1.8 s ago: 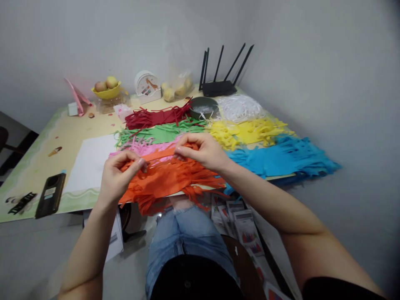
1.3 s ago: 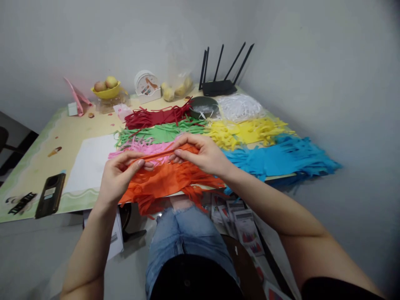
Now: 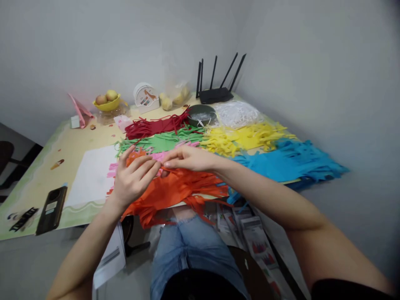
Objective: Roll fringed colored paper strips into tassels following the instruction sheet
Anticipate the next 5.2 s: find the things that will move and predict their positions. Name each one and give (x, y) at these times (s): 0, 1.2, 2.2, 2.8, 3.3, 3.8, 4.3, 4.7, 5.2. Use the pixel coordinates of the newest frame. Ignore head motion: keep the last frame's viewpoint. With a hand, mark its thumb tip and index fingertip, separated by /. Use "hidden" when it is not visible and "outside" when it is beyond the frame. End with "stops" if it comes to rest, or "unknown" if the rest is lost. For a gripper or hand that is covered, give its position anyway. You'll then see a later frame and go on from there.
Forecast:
orange fringed paper strip: (150, 164) (147, 143) (142, 147) (134, 166) (134, 170) (132, 174) (131, 175) (130, 174) (98, 174)
left hand: (152, 169)/(161, 167) (131, 128)/(131, 134) (151, 145)/(152, 145) (144, 158)/(146, 158) (145, 161)/(146, 161) (147, 164)/(142, 164) (147, 168)/(144, 163) (147, 168)/(146, 169) unknown
right hand: (163, 167)/(162, 170) (191, 114)/(194, 111) (153, 145)/(151, 143) (144, 156)/(146, 156) (145, 158)/(147, 156) (143, 162)/(146, 162) (143, 165)/(144, 165) (141, 159)/(145, 160) (159, 183)/(156, 182)

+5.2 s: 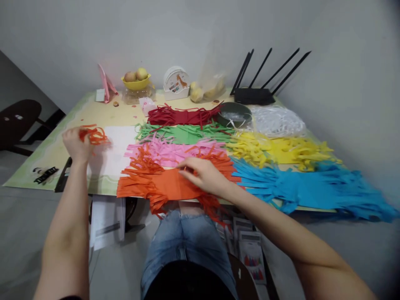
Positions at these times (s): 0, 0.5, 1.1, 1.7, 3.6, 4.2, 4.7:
orange fringed paper strip: (121, 149) (102, 146) stops
orange fringed paper strip: hidden (184, 181) (184, 181) (194, 183) (127, 159) (199, 172) (211, 171)
right hand: (180, 172)/(177, 170) (190, 197)/(185, 189) (196, 193)/(196, 193) (194, 192)/(194, 189) (210, 170)/(208, 152) (204, 157)/(196, 154) (232, 161)/(211, 164)

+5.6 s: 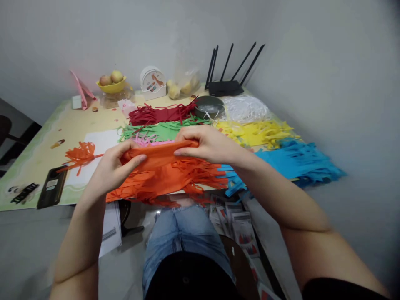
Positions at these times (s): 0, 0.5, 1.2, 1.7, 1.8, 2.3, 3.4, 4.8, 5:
orange fringed paper strip: (160, 155) (163, 153) (162, 158) (159, 156) (159, 156) (162, 162) (164, 159) (151, 144) (155, 147)
left hand: (147, 156)/(139, 160) (138, 162)/(146, 162) (150, 162)/(146, 162) (141, 163)/(142, 162) (140, 164)/(142, 165) (148, 167)/(149, 166) (158, 161)/(162, 162) (145, 125)/(144, 135) (151, 129)/(151, 138)
right hand: (175, 153)/(181, 153) (187, 151)/(184, 151) (178, 155)/(177, 152) (179, 154)/(174, 156) (179, 154)/(174, 158) (179, 158)/(177, 159) (173, 164)/(164, 159) (200, 106)/(202, 103) (198, 110)/(201, 107)

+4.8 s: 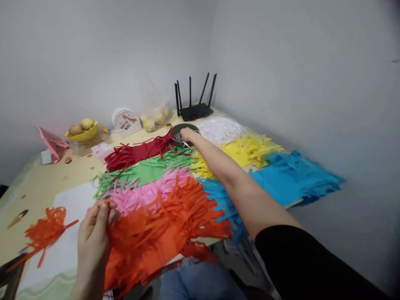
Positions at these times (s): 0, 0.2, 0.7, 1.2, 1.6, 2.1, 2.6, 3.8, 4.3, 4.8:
orange fringed paper strip: (122, 223) (132, 221) (133, 222) (130, 212) (125, 227) (123, 237) (123, 236) outside (24, 277) hidden
left hand: (108, 202)/(113, 209) (122, 197)/(126, 203) (127, 197)/(127, 202) (129, 210)/(132, 212) (121, 236)/(126, 233) (117, 250)/(117, 250) (116, 262)/(121, 246) (23, 240)/(29, 241) (61, 275)/(68, 257) (163, 232)/(167, 215)
right hand: (178, 139)/(180, 135) (178, 142)/(180, 138) (183, 126)/(181, 125) (128, 217)/(132, 207) (114, 249)/(123, 231) (113, 260)/(117, 250) (115, 263)/(112, 268) (142, 242)/(132, 231) (219, 212)/(214, 204) (292, 206)/(275, 192)

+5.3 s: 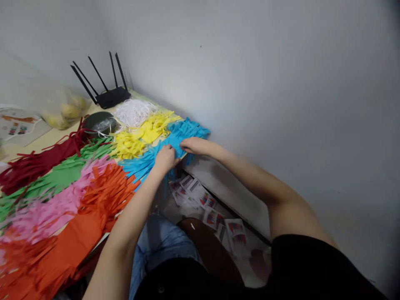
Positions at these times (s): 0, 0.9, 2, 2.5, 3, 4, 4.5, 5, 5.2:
blue fringed paper strip: (175, 143) (175, 144) (107, 133) outside outside (18, 258) (30, 255) (28, 258) (25, 258)
left hand: (179, 160)/(174, 154) (179, 155)/(175, 154) (77, 147)/(72, 151) outside outside outside outside outside outside
right hand: (184, 151)/(183, 153) (185, 149)/(184, 148) (170, 149)/(167, 138) outside outside (36, 233)/(21, 241) (15, 272)/(13, 244) (1, 283)/(11, 250) (21, 258)/(40, 245)

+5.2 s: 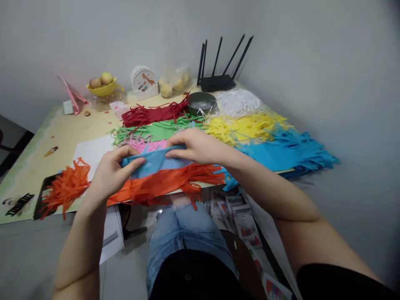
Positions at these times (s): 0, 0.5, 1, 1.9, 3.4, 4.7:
blue fringed paper strip: (155, 160) (155, 156) (157, 160) (159, 157) (158, 162) (161, 152)
left hand: (146, 159)/(138, 165) (137, 159)/(136, 157) (131, 169)/(138, 172) (139, 162)/(141, 158) (143, 169)/(142, 169) (145, 142)/(147, 138)
right hand: (166, 157)/(172, 157) (170, 153)/(173, 152) (180, 154)/(180, 159) (177, 155)/(170, 153) (176, 163)/(174, 161) (150, 141)/(147, 144)

